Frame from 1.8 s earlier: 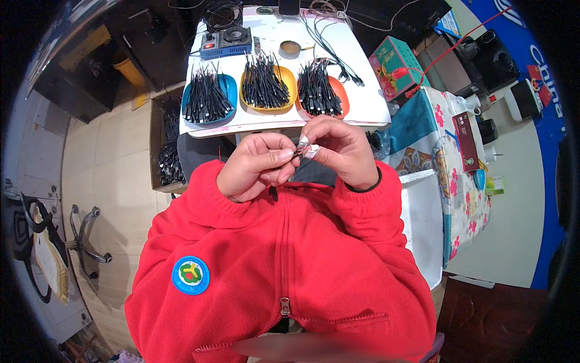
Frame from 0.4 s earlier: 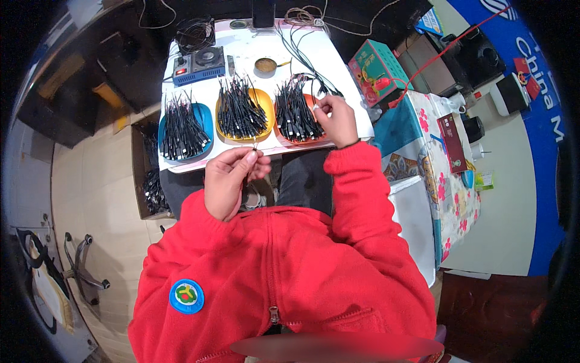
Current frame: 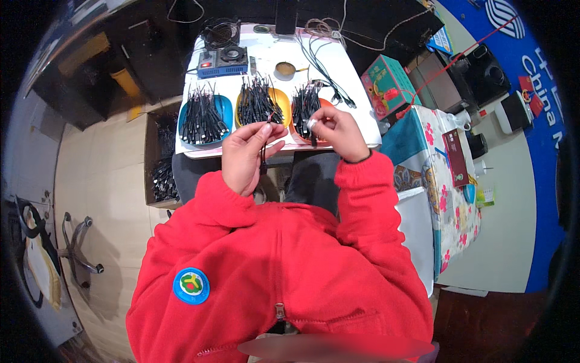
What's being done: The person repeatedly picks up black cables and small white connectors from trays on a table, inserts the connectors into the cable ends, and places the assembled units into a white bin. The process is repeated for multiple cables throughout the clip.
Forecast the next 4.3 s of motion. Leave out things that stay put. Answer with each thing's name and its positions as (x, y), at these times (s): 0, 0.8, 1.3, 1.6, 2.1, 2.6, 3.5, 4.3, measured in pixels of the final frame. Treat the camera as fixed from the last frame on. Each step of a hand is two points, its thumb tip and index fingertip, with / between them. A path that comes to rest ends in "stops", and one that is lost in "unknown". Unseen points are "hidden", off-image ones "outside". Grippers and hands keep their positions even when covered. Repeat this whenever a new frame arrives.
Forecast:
black cable bunch: (264, 150) (282, 141) (284, 146) (286, 149) (284, 150) (286, 151) (282, 151) (297, 117)
left hand: (266, 127)/(274, 124) (279, 143)/(286, 138) (280, 149)/(286, 149) (284, 154)/(284, 147) (283, 153)/(284, 147) (285, 157)/(288, 153) (282, 155)/(289, 158) (298, 86)/(309, 89)
right hand: (311, 126)/(311, 125) (294, 145)/(296, 137) (297, 151)/(301, 141) (299, 150)/(302, 142) (292, 155)/(300, 152) (300, 151)/(300, 141) (326, 106)/(324, 104) (331, 152)/(334, 150)

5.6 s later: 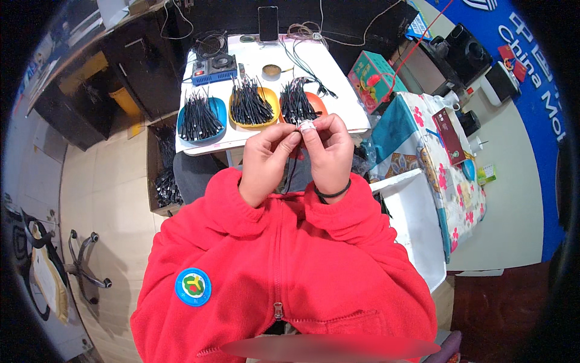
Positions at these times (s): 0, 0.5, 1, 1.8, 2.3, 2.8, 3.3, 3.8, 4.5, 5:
black cable bunch: (295, 145) (298, 142) (298, 142) (297, 143) (300, 156) (302, 162) (301, 158) (297, 159) (293, 162) (292, 172)
left hand: (297, 136)/(301, 132) (293, 141)/(301, 147) (296, 146)/(301, 141) (296, 146)/(304, 144) (294, 156)/(303, 163) (297, 165)/(304, 169) (296, 160)/(302, 163) (294, 163)/(300, 163) (294, 167)/(297, 170) (290, 175)/(293, 181)
right hand: (305, 125)/(311, 128) (309, 142)/(309, 133) (314, 146)/(319, 137) (310, 148)/(312, 139) (314, 149)/(309, 146) (313, 156)/(304, 151) (307, 151)/(299, 138) (300, 152)/(301, 132) (297, 156)/(305, 161) (320, 175)/(316, 156)

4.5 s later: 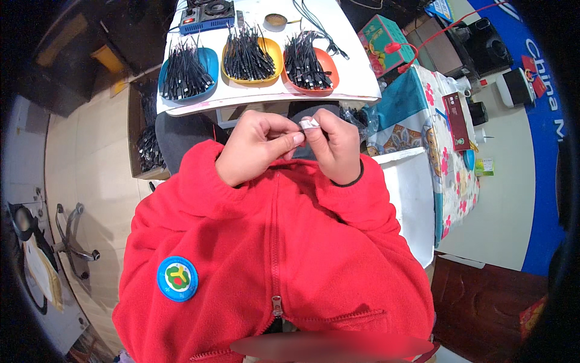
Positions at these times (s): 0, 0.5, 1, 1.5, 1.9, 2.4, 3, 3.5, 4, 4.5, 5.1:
black cable bunch: (300, 132) (300, 147) (300, 146) (297, 146) (300, 148) (302, 153) (294, 146) (298, 155) (295, 165) stops
left hand: (301, 139)/(303, 142) (297, 151)/(300, 157) (299, 151)/(300, 153) (294, 151)/(296, 152) (297, 153)/(301, 156) (299, 157)/(303, 164) (291, 151)/(293, 146) (290, 159)/(292, 153) (288, 167)/(297, 162) (284, 164)/(294, 159) (286, 168)/(296, 164)
right hand: (305, 125)/(313, 132) (330, 150)/(329, 129) (315, 146)/(319, 138) (322, 147)/(327, 136) (320, 154)/(319, 142) (324, 163)/(321, 150) (320, 151)/(321, 139) (315, 156)/(312, 147) (320, 165)/(318, 160) (316, 167)/(317, 156) (313, 174)/(313, 164)

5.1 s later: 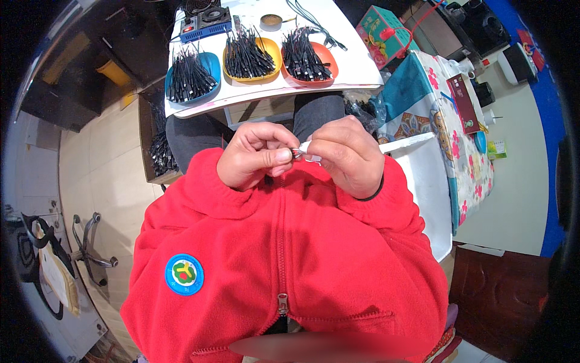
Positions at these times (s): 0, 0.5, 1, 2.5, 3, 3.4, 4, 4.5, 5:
black cable bunch: (295, 152) (296, 153) (292, 155) (240, 41) (238, 71) (240, 70) (219, 74) (195, 84) (197, 83)
left hand: (287, 153)/(296, 148) (283, 156)/(298, 148) (288, 158)/(296, 154) (278, 2)/(278, 2) (273, 20)/(271, 20) (270, 24)/(269, 23) (231, 14)/(231, 11) (198, 22)/(199, 20) (199, 22)/(200, 21)
right hand: (314, 157)/(312, 146) (311, 152)/(305, 151) (308, 161)/(303, 157) (260, 79)/(224, 91) (244, 98)/(216, 109) (248, 94)/(222, 104) (235, 106)/(213, 121) (208, 122)/(191, 133) (209, 123)/(195, 130)

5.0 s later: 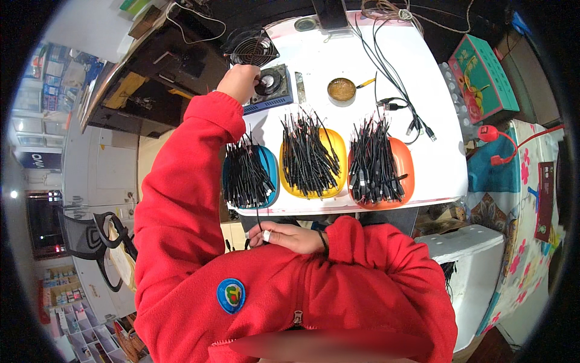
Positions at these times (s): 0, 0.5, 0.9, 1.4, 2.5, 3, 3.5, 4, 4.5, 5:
black cable bunch: (255, 181) (265, 182) (295, 239) hidden hidden hidden hidden hidden hidden hidden
black cable bunch: hidden hidden hidden hidden hidden (240, 163) (244, 189) (300, 237) (306, 261) (307, 278)
left hand: (254, 81)/(256, 78) (253, 77)/(251, 73) (295, 231)/(299, 211) (346, 245)/(359, 207) (251, 154)/(240, 158) (240, 154)/(237, 158) (233, 171)/(241, 166) (286, 229)/(295, 223) (305, 262)/(307, 255) (308, 281)/(306, 272)
right hand: (265, 236)/(252, 238) (277, 239)/(264, 237) (295, 263)/(300, 224) outside/(484, 357) (407, 231)/(411, 227) (329, 141)/(334, 136) (312, 156)/(310, 147) (308, 244)/(306, 233) (327, 275)/(329, 268) (326, 287)/(323, 283)

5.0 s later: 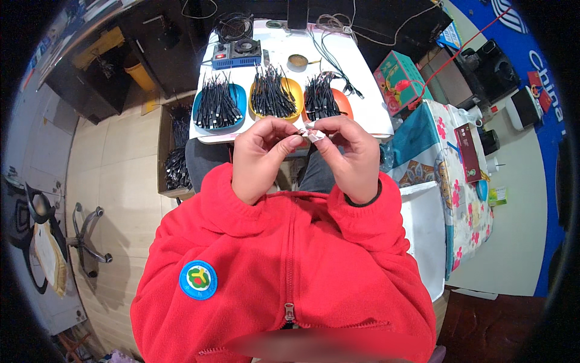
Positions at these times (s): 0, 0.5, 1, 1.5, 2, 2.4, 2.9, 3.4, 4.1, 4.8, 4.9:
black cable bunch: (298, 134) (298, 137) (283, 153) (281, 147) (283, 141) (287, 148) (291, 163) (295, 166) (296, 150) stops
left hand: (298, 139)/(295, 132) (297, 141)/(294, 134) (282, 126)/(287, 124) (263, 112)/(277, 109) (274, 122)/(274, 122) (287, 136)/(281, 133) (295, 148)/(295, 145) (298, 159)/(297, 156) (294, 153)/(294, 147) stops
right hand: (316, 139)/(316, 127) (317, 138)/(316, 128) (317, 127)/(310, 122) (287, 154)/(282, 155) (294, 157)/(295, 152) (316, 137)/(311, 129) (312, 149)/(312, 141) (322, 151)/(313, 138) (331, 145)/(328, 132) (315, 164)/(316, 156) (327, 151)/(335, 135)

